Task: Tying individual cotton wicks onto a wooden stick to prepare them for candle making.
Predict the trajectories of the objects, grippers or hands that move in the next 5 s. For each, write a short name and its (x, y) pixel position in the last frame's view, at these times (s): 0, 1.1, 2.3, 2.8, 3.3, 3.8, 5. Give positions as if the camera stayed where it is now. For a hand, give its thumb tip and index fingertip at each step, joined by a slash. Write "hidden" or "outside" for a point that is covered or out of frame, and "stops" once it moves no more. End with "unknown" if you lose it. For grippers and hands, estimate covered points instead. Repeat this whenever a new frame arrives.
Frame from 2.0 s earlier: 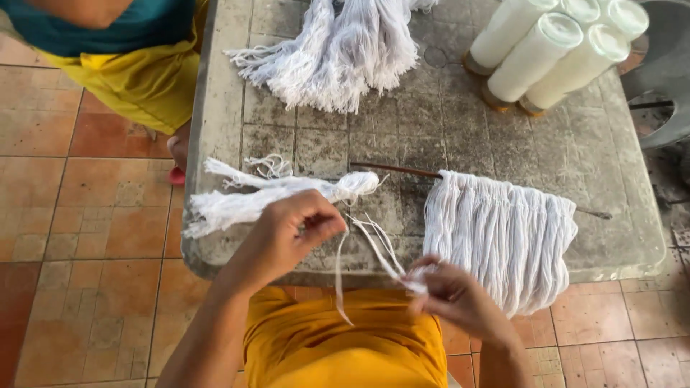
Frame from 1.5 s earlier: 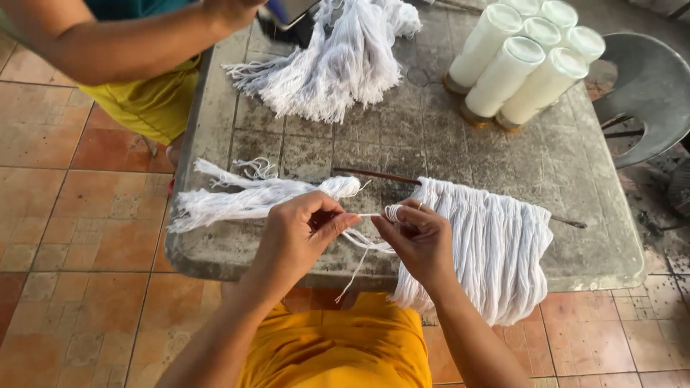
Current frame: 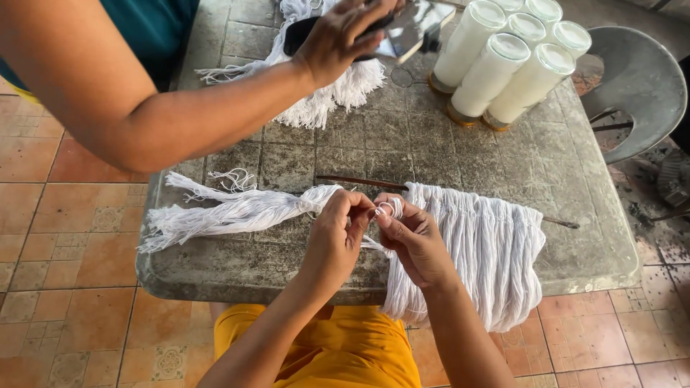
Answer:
knotted bundle of white cotton wicks: (246, 211) (246, 211) (246, 211) (246, 211) (235, 216) stops
small bunch of looped white wicks: (386, 221) (391, 230) (379, 224) (406, 238) (362, 230) (362, 224) (353, 225)
left hand: (370, 210)/(367, 210) (355, 197)/(360, 201) (374, 220)/(369, 216) (366, 256)/(368, 258) (294, 199)/(299, 194) (299, 211)/(307, 200) (310, 222)/(310, 214)
right hand: (377, 217)/(380, 224) (381, 205)/(379, 218) (401, 185)/(373, 179) (456, 191)/(458, 202) (319, 220)/(332, 211) (335, 209)/(338, 204) (314, 200)/(322, 201)

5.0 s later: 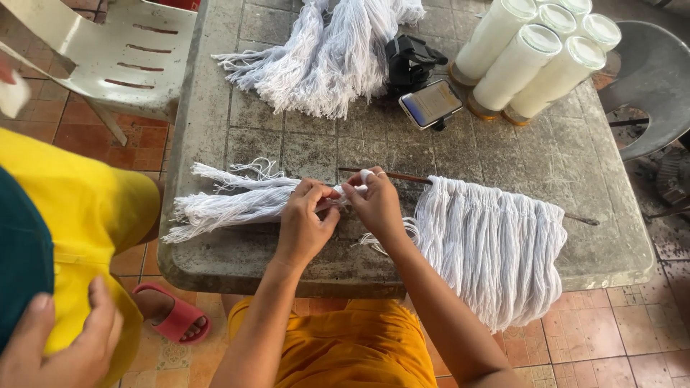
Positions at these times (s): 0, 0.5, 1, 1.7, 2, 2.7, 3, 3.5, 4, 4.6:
knotted bundle of white cotton wicks: (262, 200) (250, 192) (265, 189) stops
small bunch of looped white wicks: (379, 213) (515, 314) (419, 234) (429, 243) (433, 246) (437, 247) (434, 249) (383, 239) (398, 233) (453, 233)
single white cotton wick: hidden (385, 226) (389, 218) (390, 225) (392, 212) (390, 217) (379, 216) (365, 241) (378, 225) (384, 210)
left hand: (338, 210)/(339, 201) (315, 172)/(315, 166) (385, 203)/(404, 191) (361, 211)/(360, 227) (333, 211)/(339, 225) (335, 232)/(329, 237) (311, 214)/(303, 215) (362, 242)/(351, 242) (376, 238)/(373, 215) (317, 230)/(320, 232)
right hand: (341, 188)/(348, 188) (561, 348)/(564, 354) (394, 197)/(405, 197) (446, 213)/(436, 216) (474, 201)/(471, 204) (493, 204)/(490, 208) (469, 207)/(460, 215) (364, 251)/(379, 254) (377, 239)/(380, 240) (481, 184)/(478, 187)

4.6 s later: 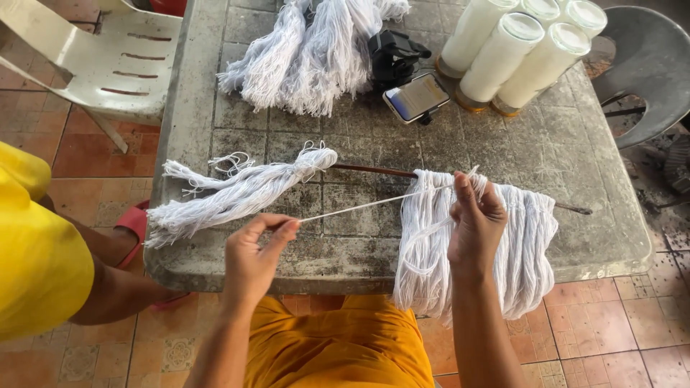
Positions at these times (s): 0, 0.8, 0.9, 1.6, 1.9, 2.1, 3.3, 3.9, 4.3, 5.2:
small bunch of looped white wicks: (433, 228) (409, 207) (408, 200) (388, 240) (399, 232) (387, 237) (386, 238) (384, 227) stops
single white cotton wick: (361, 207) (359, 206) (357, 205) (338, 239) (374, 216) (376, 207) (361, 211) (371, 203) hidden hidden
left hand: (294, 229)/(298, 230) (338, 213)/(338, 212) (337, 227)/(347, 223) (364, 210)/(367, 203) (393, 255)/(388, 259) (373, 212)/(365, 214) (347, 198)/(352, 209) (368, 209)/(362, 216) (365, 189)/(372, 181) (380, 224)/(369, 211)
right hand: (459, 178)/(457, 181) (368, 210)/(370, 207) (365, 202)/(368, 198) (370, 215)/(369, 210) (377, 197)/(379, 198) (372, 204)/(375, 204) (371, 215)/(370, 218) (377, 210)/(369, 210) (403, 187)/(378, 205) (404, 189)/(374, 197)

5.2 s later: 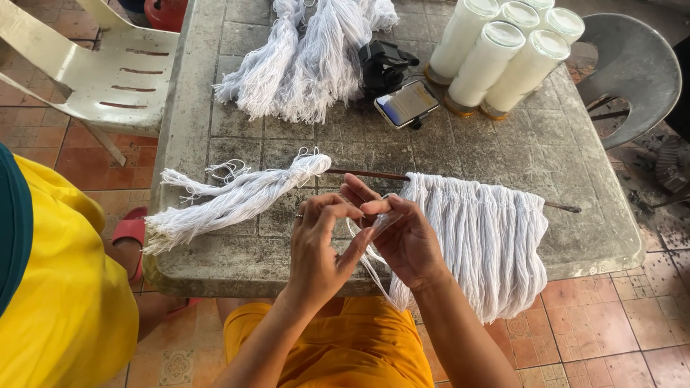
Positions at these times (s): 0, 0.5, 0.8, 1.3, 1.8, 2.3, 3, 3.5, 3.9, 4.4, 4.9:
knotted bundle of white cotton wicks: (239, 198) (239, 198) (239, 198) (219, 206) (221, 208) (219, 206) (232, 202) stops
small bunch of looped white wicks: (371, 237) (389, 230) (384, 239) (351, 221) (344, 220) (435, 303) (452, 251) (372, 241) (361, 221) (347, 225) (358, 237)
single white cotton wick: hidden hidden hidden hidden hidden hidden (355, 217) (415, 218) (355, 274) (323, 237) (325, 216)
left hand: (370, 231)/(359, 219) (399, 255)/(395, 255) (335, 297)/(324, 318) (282, 194)/(279, 180) (294, 200)/(288, 195) (295, 187)/(291, 177) (300, 232)/(311, 219) (299, 237)/(294, 234) (358, 281)/(337, 271) (316, 234)/(315, 233) (327, 221)/(336, 227)
right hand: (393, 196)/(363, 205) (385, 199)/(352, 184) (440, 163)/(412, 168) (327, 157)/(324, 153) (310, 164)/(316, 165) (441, 289)/(434, 309) (459, 189)/(464, 192) (374, 217)/(352, 220) (346, 213)/(334, 215) (326, 235)/(332, 248) (332, 242)/(330, 244)

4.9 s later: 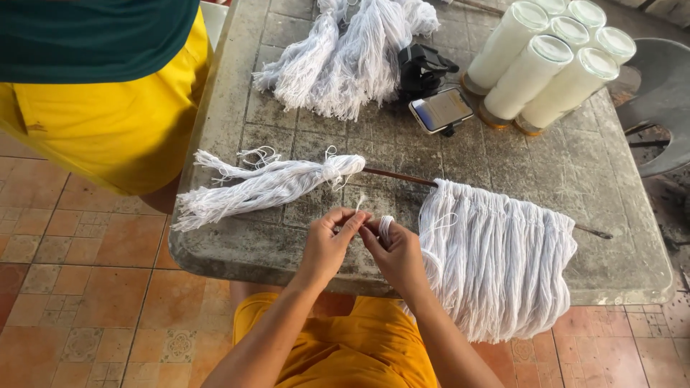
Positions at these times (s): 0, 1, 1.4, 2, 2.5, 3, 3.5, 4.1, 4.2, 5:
small bunch of looped white wicks: (388, 232) (397, 229) (395, 229) (452, 221) (467, 215) (433, 210) (378, 222) (402, 260) stops
single white cotton wick: (359, 207) (375, 225) (370, 226) (386, 220) (372, 217) (366, 226) (353, 227) (349, 261) (354, 248) (396, 225)
left hand: (362, 211)/(369, 219) (371, 217)/(370, 223) (366, 217)/(365, 228) (352, 241)/(363, 248) (307, 214)/(311, 211) (329, 222)/(329, 222) (362, 255)/(364, 252) (383, 244)/(392, 231) (384, 244)/(386, 222) (396, 231)/(396, 223)
right hand: (363, 233)/(360, 235) (362, 232)/(366, 240) (362, 235)/(366, 242) (419, 203)/(422, 208) (447, 212)/(454, 215) (397, 215)/(402, 217) (356, 230)/(383, 255) (394, 242)/(395, 244) (400, 238)/(399, 234) (398, 226)/(401, 234)

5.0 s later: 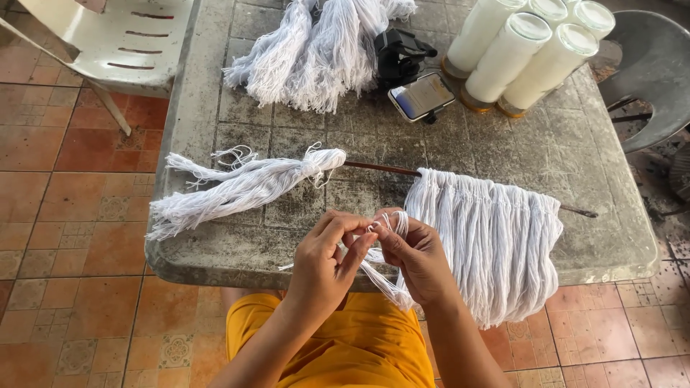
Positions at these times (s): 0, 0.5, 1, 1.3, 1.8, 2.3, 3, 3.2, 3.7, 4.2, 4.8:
knotted bundle of white cotton wicks: (247, 185) (247, 185) (247, 185) (247, 185) (247, 185) (247, 185) (231, 194) (231, 192) (228, 196) (228, 197) (223, 205)
small bunch of looped white wicks: (379, 259) (371, 265) (370, 258) (376, 257) (370, 252) (380, 258) (368, 209) (367, 195) (357, 186) (373, 215) (376, 250)
single white cotton wick: (372, 227) (357, 232) (363, 231) (366, 238) hidden hidden hidden hidden hidden hidden hidden
single white cotton wick: hidden hidden hidden hidden hidden hidden hidden hidden hidden (330, 190) (358, 233)
left hand: (371, 235)/(371, 226) (340, 224)/(350, 231) (353, 232)/(358, 241) (363, 235)/(357, 239) (365, 222)/(368, 221) (390, 240)/(361, 203) (290, 181)/(296, 171) (290, 182)/(296, 174) (290, 184)/(295, 176) (294, 187)/(295, 180) (359, 228)/(385, 207)
right hand: (376, 227)/(379, 236) (375, 232)/(365, 238) (364, 231)/(362, 235) (359, 236)/(361, 229) (400, 214)/(391, 232) (402, 210)/(377, 207) (340, 171)/(338, 162) (339, 167)/(337, 157) (324, 166)/(324, 157) (366, 205)/(365, 208) (363, 218)/(364, 201)

